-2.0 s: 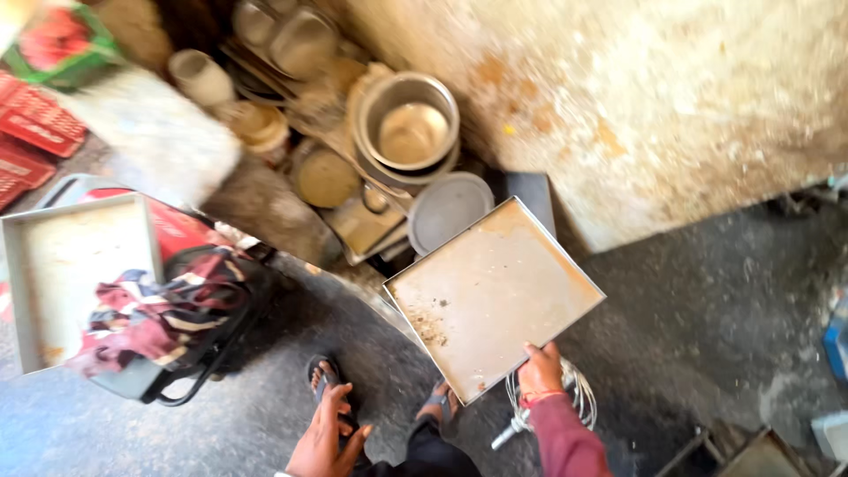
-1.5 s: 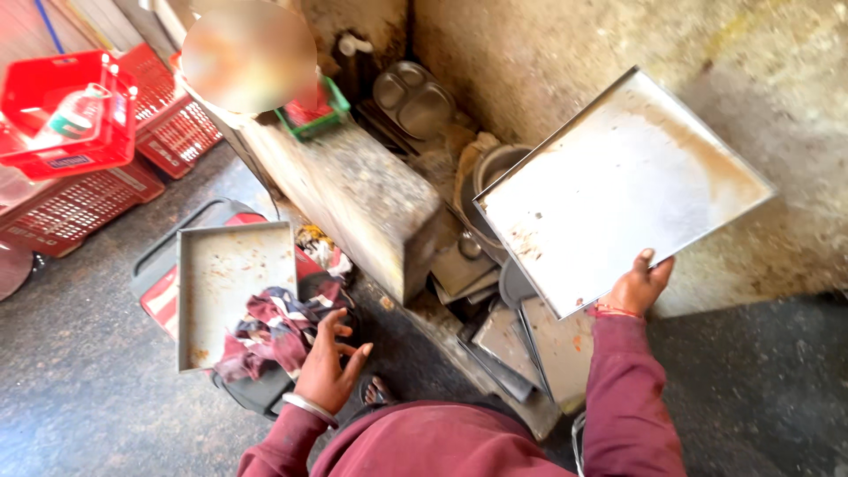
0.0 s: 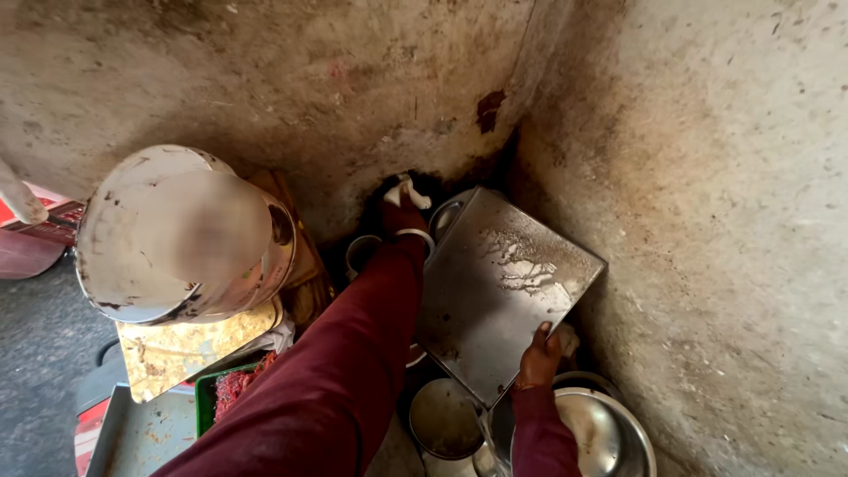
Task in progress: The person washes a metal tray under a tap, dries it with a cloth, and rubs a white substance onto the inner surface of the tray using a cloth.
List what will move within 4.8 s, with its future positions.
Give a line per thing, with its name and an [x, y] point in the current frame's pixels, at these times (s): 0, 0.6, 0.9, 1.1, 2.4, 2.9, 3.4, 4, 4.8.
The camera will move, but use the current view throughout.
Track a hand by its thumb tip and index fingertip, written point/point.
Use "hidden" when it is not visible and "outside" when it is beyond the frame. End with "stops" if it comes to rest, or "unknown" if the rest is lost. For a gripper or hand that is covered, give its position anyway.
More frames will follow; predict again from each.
large rectangular metal tray: [504, 291] [492, 286] [502, 270] [510, 278] [470, 284] [484, 285] [500, 294] [528, 327] outside
white plastic tap: [405, 193] [392, 202] [392, 202] [392, 202] [392, 202] [403, 197] [413, 191] [396, 215] [396, 215]
left hand: [389, 191]/[406, 208] [450, 239]/[469, 277] [495, 356]/[502, 388] [463, 389]/[471, 416] [474, 333]/[449, 314] [398, 192]/[390, 203] [414, 198]/[415, 189] [493, 444]/[477, 390] outside
right hand: [549, 322]/[536, 338] [539, 311]/[527, 324] [549, 304]/[536, 318] [558, 309]/[542, 329] [508, 330]/[506, 309] [523, 326]/[523, 316] [532, 340]/[533, 326] [539, 430]/[552, 440] outside

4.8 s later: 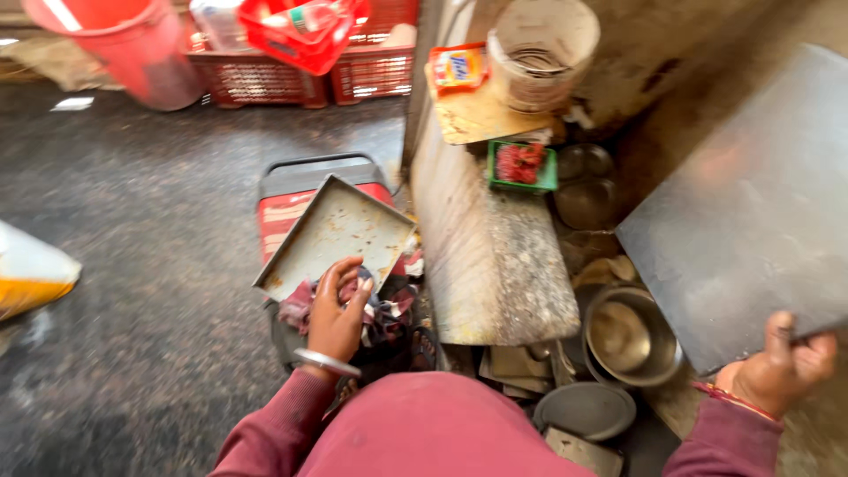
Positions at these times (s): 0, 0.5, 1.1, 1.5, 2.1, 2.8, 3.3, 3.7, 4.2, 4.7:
large rectangular metal tray: [749, 219] [538, 303] [530, 256] [531, 246] [535, 256] [527, 261] [537, 264] [532, 266] [535, 271] [524, 280]
red scrubbing cloth: [521, 162] [521, 162] [521, 162] [529, 104] [472, 249] [567, 211] [469, 217] [565, 268] [561, 328] [608, 355]
left hand: [367, 284]/[358, 263] [392, 316]/[402, 313] [466, 284]/[463, 278] [463, 266]/[458, 260] [447, 252]/[436, 213] [445, 256]/[429, 208] [453, 232]/[438, 198] [447, 226]/[438, 189] [443, 222]/[437, 190] [445, 222]/[442, 181]
right hand: [778, 315]/[793, 310] [567, 378]/[558, 367] [552, 196]/[557, 182] [522, 105]/[528, 107] [483, 260]/[480, 247] [565, 200]/[561, 204] [457, 237]/[457, 225] [554, 261]/[555, 251] [573, 343]/[557, 337] [622, 381]/[609, 356]

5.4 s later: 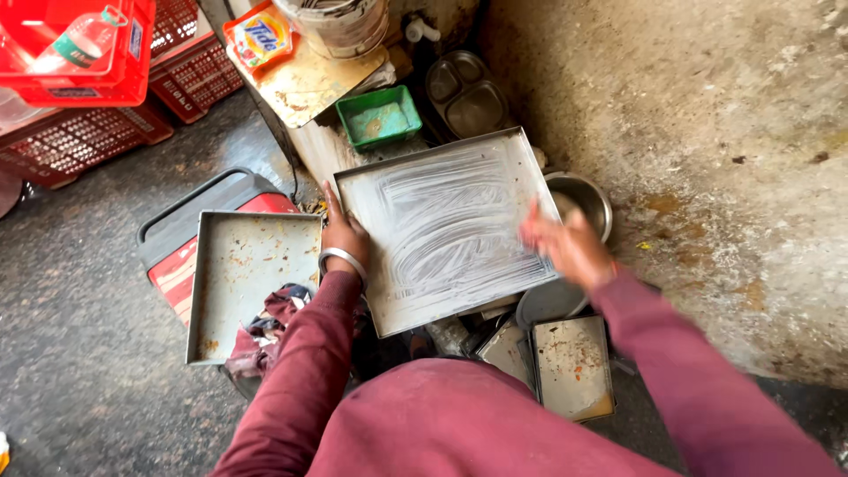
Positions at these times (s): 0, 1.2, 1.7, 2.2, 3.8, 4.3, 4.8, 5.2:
large rectangular metal tray: [448, 229] [459, 231] [444, 241] [453, 236] [462, 213] [456, 220] [440, 219] [452, 229]
red scrubbing cloth: [533, 228] [453, 253] [505, 159] [526, 168] [380, 200] [472, 216] [531, 260] [515, 161]
left hand: [349, 220]/[324, 182] [353, 216]/[327, 179] [353, 216]/[329, 176] [359, 214]/[335, 173] [358, 188]/[342, 163] [354, 197]/[337, 168] [340, 191]/[329, 165] [367, 187]/[352, 156]
right hand: [531, 225]/[530, 231] [472, 257]/[443, 253] [502, 162]/[501, 162] [524, 175]/[525, 165] [400, 235]/[388, 207] [468, 251]/[448, 229] [544, 285]/[526, 264] [517, 172]/[507, 149]

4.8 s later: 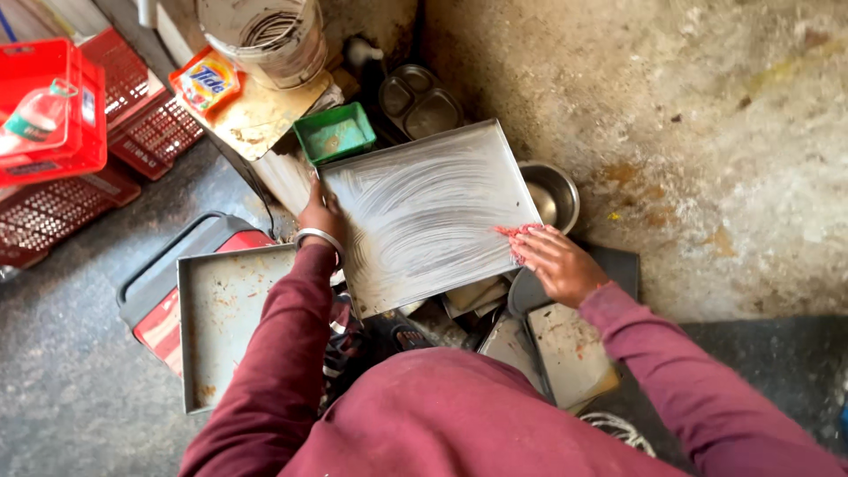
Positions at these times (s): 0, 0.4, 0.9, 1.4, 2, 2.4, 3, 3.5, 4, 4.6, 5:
large rectangular metal tray: [431, 216] [444, 226] [459, 204] [470, 199] [508, 156] [480, 147] [480, 142] [477, 115] [423, 62] [432, 63] [480, 66]
red scrubbing cloth: [519, 240] [494, 153] [438, 267] [548, 231] [495, 152] [566, 55] [599, 44] outside outside [608, 3] outside
left hand: [333, 201]/[320, 178] [358, 195]/[341, 168] [355, 189]/[329, 165] [387, 263]/[427, 232] [444, 202]/[450, 195] [391, 191]/[408, 154] [390, 195]/[405, 164] [351, 182]/[353, 153] [361, 58]/[324, 90] [310, 83]/[288, 109] [394, 121]/[380, 92]
right hand: [535, 262]/[516, 244] [497, 162]/[485, 142] [464, 291]/[446, 275] [560, 252]/[551, 236] [496, 193]/[488, 159] [549, 42]/[541, 38] [625, 13]/[608, 27] outside outside outside outside

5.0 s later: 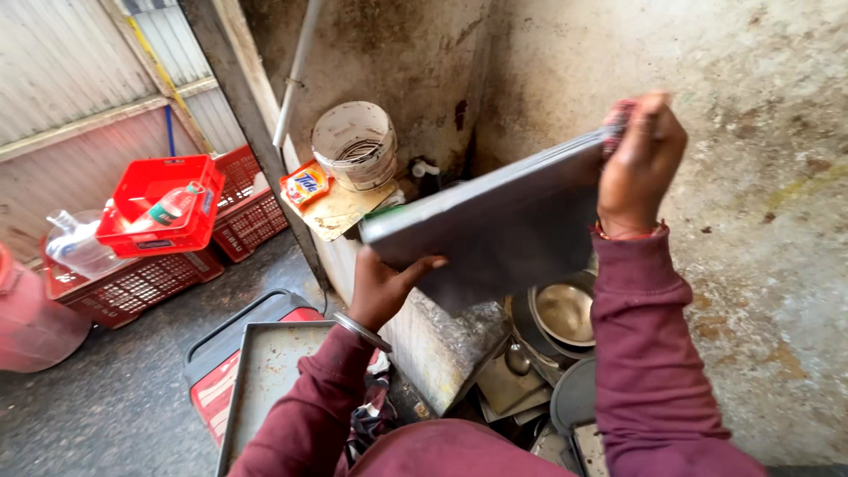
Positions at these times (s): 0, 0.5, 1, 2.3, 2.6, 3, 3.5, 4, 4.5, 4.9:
large rectangular metal tray: [497, 223] [470, 207] [454, 218] [429, 198] [432, 194] [426, 203] [462, 340] [471, 349] [463, 343] [442, 361]
red scrubbing cloth: [617, 125] [542, 114] hidden [416, 232] [493, 182] [512, 250] [581, 289] [426, 380] [386, 339] [378, 231]
left hand: [431, 256]/[422, 235] [447, 183]/[406, 189] [425, 187]/[389, 202] [379, 165]/[347, 182] [399, 174]/[358, 184] [383, 193]/[341, 197] [397, 370]/[395, 368] [394, 402]/[395, 395] [389, 394]/[385, 391] [382, 402]/[386, 393]
right hand: [668, 108]/[625, 135] [573, 103]/[545, 116] [531, 137]/[517, 153] [390, 278]/[410, 239] [430, 212]/[468, 177] [448, 268]/[469, 241] [585, 268]/[578, 266] [440, 383]/[434, 365] [396, 340]/[387, 304] [384, 241]/[382, 213]

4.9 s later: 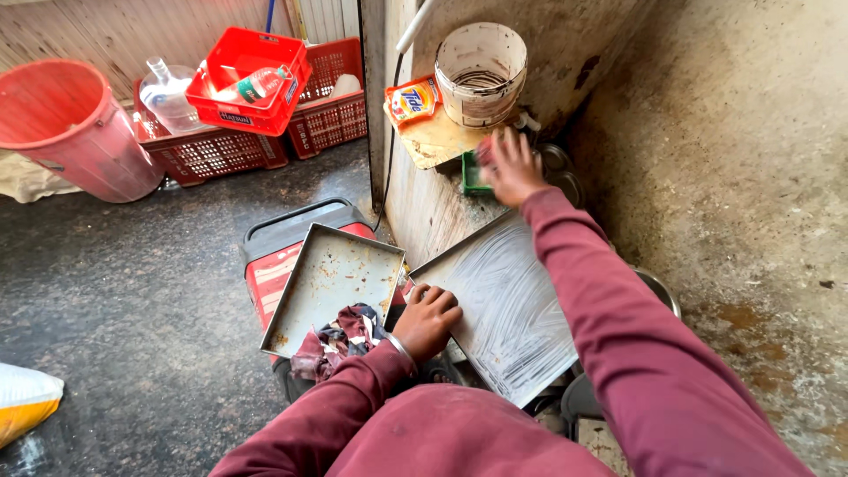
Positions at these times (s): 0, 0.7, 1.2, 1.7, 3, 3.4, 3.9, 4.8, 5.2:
large rectangular metal tray: [517, 305] [640, 298] [627, 219] [588, 197] [567, 202] [546, 217] [576, 198] [552, 206] [582, 194]
left hand: [447, 326]/[454, 319] [579, 218]/[601, 202] [544, 120]/[536, 124] [513, 132]/[508, 137] [543, 140]/[539, 141] [557, 143]/[544, 141] stops
right hand: [486, 168]/[492, 137] [691, 355]/[680, 357] [665, 257]/[656, 272] [619, 231]/[611, 239] [601, 237]/[589, 242] [588, 249]/[575, 258] [609, 234]/[599, 242] [589, 241]/[575, 251] [618, 223]/[608, 233]

